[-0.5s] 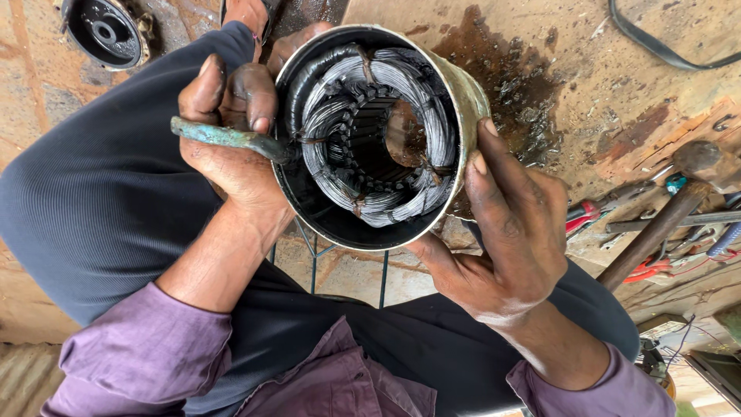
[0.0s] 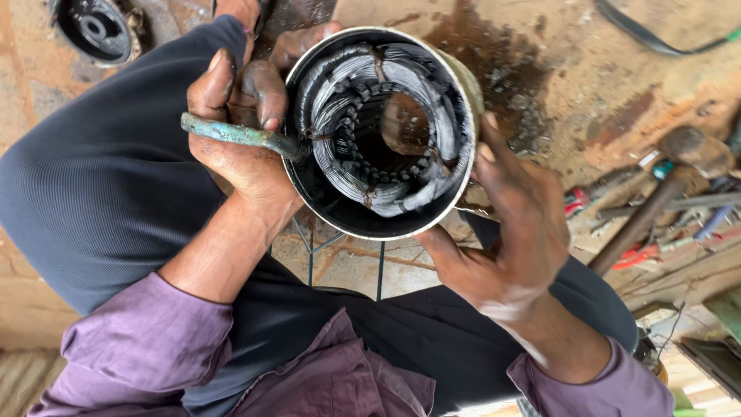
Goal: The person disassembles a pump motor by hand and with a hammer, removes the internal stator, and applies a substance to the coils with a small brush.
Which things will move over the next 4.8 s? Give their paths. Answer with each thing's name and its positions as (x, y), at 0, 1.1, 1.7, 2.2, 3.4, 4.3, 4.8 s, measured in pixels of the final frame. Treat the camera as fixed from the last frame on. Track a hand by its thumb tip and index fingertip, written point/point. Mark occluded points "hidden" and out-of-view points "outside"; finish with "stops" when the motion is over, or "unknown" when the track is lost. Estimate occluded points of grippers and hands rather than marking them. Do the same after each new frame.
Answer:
cylindrical motor housing with stator coils and cable stub: (380, 132) (421, 152) (426, 185) (455, 209) (461, 179) (406, 108) (419, 64)
red-handled pliers: (582, 196) (582, 196) (544, 155) (579, 248) (584, 189) stops
left hand: (210, 63)/(258, 142) (315, 155)/(332, 124) (437, 216)/(436, 202) (423, 226)/(436, 212) (418, 190)/(421, 180) (384, 120)/(374, 95) (368, 72)/(355, 38)

